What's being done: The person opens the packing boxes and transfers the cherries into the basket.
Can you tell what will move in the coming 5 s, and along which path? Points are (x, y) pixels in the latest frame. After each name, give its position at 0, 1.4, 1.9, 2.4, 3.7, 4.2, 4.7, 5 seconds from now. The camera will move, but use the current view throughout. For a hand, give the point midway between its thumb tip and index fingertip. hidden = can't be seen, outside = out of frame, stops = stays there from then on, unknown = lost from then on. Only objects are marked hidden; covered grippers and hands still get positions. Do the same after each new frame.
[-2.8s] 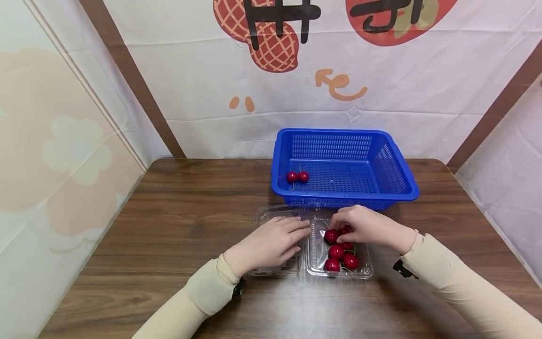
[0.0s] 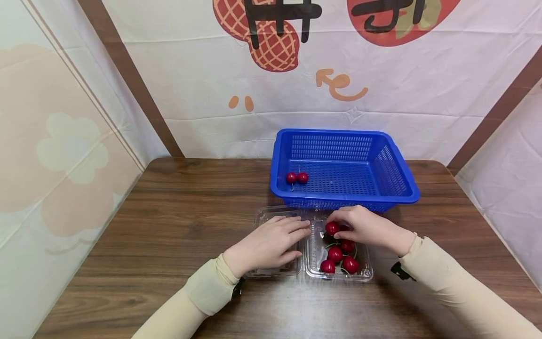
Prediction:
red cherry: (332, 229) (346, 211) (343, 204) (341, 192) (337, 170) (333, 164) (325, 161) (319, 160)
right hand: (319, 230) (332, 213) (329, 207) (327, 194) (324, 173) (319, 168) (312, 165) (307, 163)

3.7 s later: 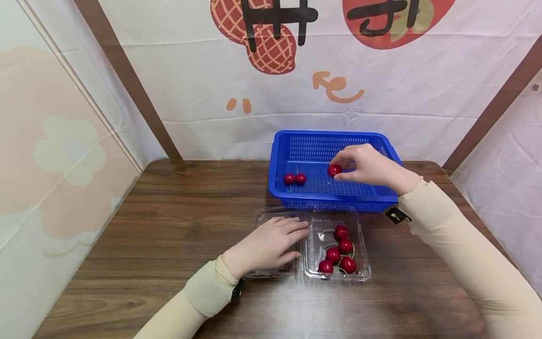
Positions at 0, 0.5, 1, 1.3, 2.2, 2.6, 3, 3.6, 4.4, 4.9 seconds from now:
red cherry: (335, 170) (330, 165) (322, 162) (316, 161) (312, 158) (313, 160) (314, 163) (316, 169) (313, 174) (311, 176)
right hand: (322, 174) (317, 169) (310, 166) (304, 164) (300, 162) (301, 162) (304, 165) (305, 171) (302, 175) (300, 177)

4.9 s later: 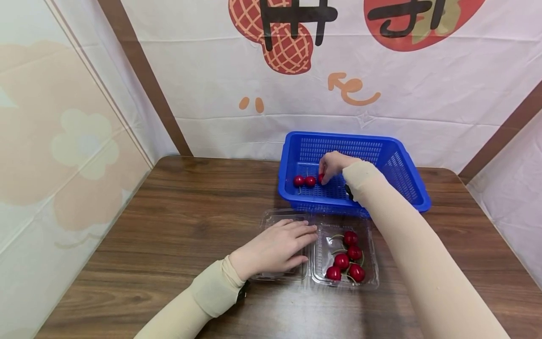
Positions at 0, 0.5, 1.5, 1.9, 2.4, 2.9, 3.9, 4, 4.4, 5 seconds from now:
right hand: (311, 179) (309, 180) (309, 183) (313, 178) (324, 173) (333, 167) (346, 174) (347, 175) (348, 185) (349, 201)

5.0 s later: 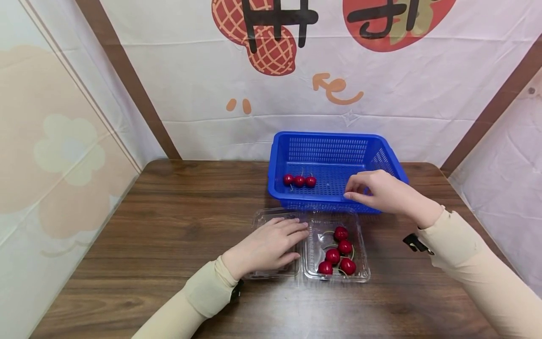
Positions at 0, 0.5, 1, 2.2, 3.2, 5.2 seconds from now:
red cherry: (325, 268) (325, 268) (325, 268) (325, 268) (324, 268) (332, 252)
right hand: (335, 198) (332, 212) (327, 227) (317, 257) (313, 269) (319, 255)

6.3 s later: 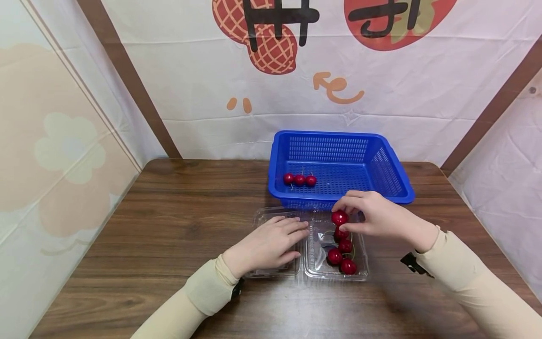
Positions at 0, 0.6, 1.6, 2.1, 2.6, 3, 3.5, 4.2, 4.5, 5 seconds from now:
red cherry: (340, 218) (342, 200) (340, 177) (337, 170) (331, 165) (327, 161) (324, 160) stops
right hand: (325, 221) (328, 204) (327, 181) (323, 173) (317, 168) (314, 165) stops

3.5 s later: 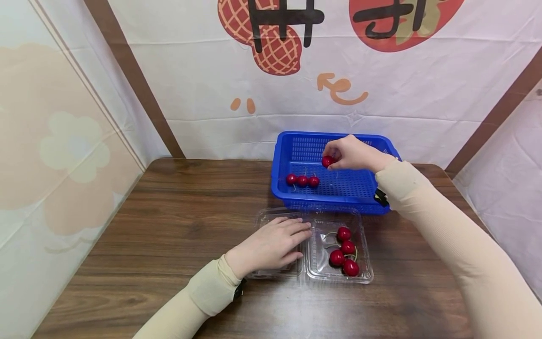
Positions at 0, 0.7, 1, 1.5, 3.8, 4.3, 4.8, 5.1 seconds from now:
red cherry: (328, 161) (325, 161) (326, 161) (325, 162) (324, 179) stops
right hand: (315, 164) (313, 164) (314, 164) (313, 165) (313, 181) stops

